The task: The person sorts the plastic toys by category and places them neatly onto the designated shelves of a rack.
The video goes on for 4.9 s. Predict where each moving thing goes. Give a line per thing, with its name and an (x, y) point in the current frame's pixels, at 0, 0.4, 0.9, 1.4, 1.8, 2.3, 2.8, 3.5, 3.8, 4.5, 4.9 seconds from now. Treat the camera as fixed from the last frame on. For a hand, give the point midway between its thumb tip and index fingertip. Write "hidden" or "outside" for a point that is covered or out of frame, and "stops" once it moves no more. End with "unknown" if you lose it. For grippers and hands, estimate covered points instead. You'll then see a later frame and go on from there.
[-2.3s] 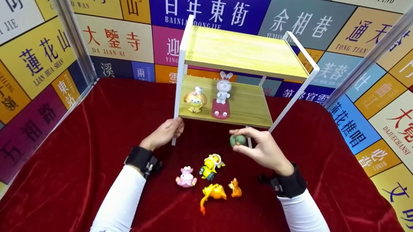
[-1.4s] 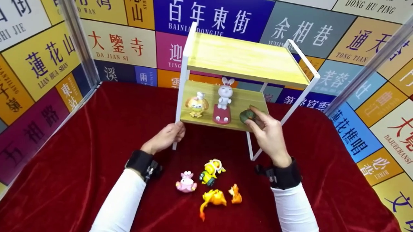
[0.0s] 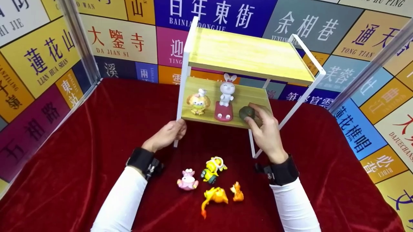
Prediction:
right hand: (251, 108) (249, 109) (248, 109) (249, 109) (249, 109) (255, 110) (229, 149) (219, 163) (219, 164) (223, 165) (223, 164)

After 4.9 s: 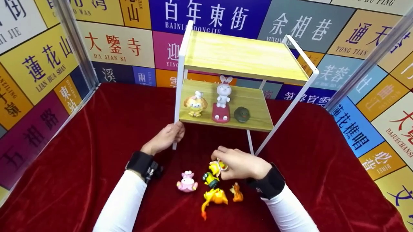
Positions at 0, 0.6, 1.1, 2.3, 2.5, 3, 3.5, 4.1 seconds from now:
yellow Pikachu figure with white hood: (217, 167) (224, 158) (230, 155) (235, 147) (237, 147) (241, 134) (260, 121) (265, 111)
right hand: (222, 165) (225, 159) (225, 157) (230, 148) (232, 147) (243, 128) (264, 114) (269, 107)

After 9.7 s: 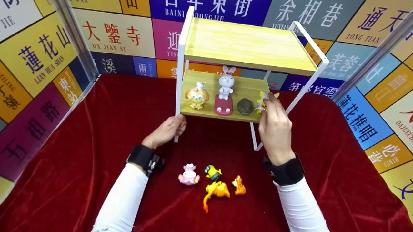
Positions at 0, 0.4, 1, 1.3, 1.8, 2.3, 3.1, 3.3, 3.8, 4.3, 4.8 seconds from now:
yellow Pikachu figure with orange hood and flame tail: (217, 189) (217, 189) (217, 189) (217, 189) (211, 191) (209, 191) (214, 181) (215, 180) (216, 175) (220, 158) (222, 151)
right hand: (270, 103) (274, 105) (243, 151) (212, 178) (217, 188) (218, 189) (214, 175) (216, 176) (214, 171) (218, 156) (222, 149)

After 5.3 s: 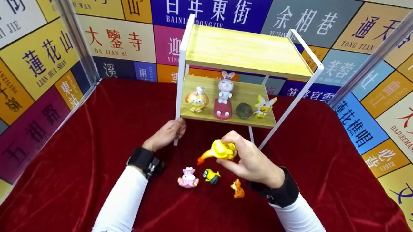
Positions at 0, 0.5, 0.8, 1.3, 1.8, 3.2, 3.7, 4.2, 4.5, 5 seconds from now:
yellow Pikachu figure with orange hood and flame tail: (223, 150) (227, 152) (228, 154) (232, 147) (235, 142) (244, 99) (234, 45) (218, 42) (215, 42) (212, 42)
right hand: (223, 149) (224, 148) (224, 146) (233, 142) (235, 136) (250, 96) (239, 41) (223, 40) (219, 39) (216, 38)

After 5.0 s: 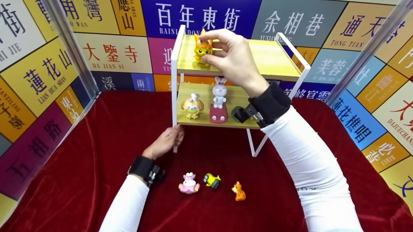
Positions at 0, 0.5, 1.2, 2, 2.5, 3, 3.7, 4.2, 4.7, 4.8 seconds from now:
small yellow Minion figure: (212, 180) (212, 180) (212, 180) (212, 180) (212, 180) (212, 180) (210, 180) (215, 172) (224, 157) (225, 155)
right hand: (205, 47) (209, 41) (210, 44) (230, 35) (233, 132) (214, 175) (215, 180) (219, 168) (226, 155) (226, 155)

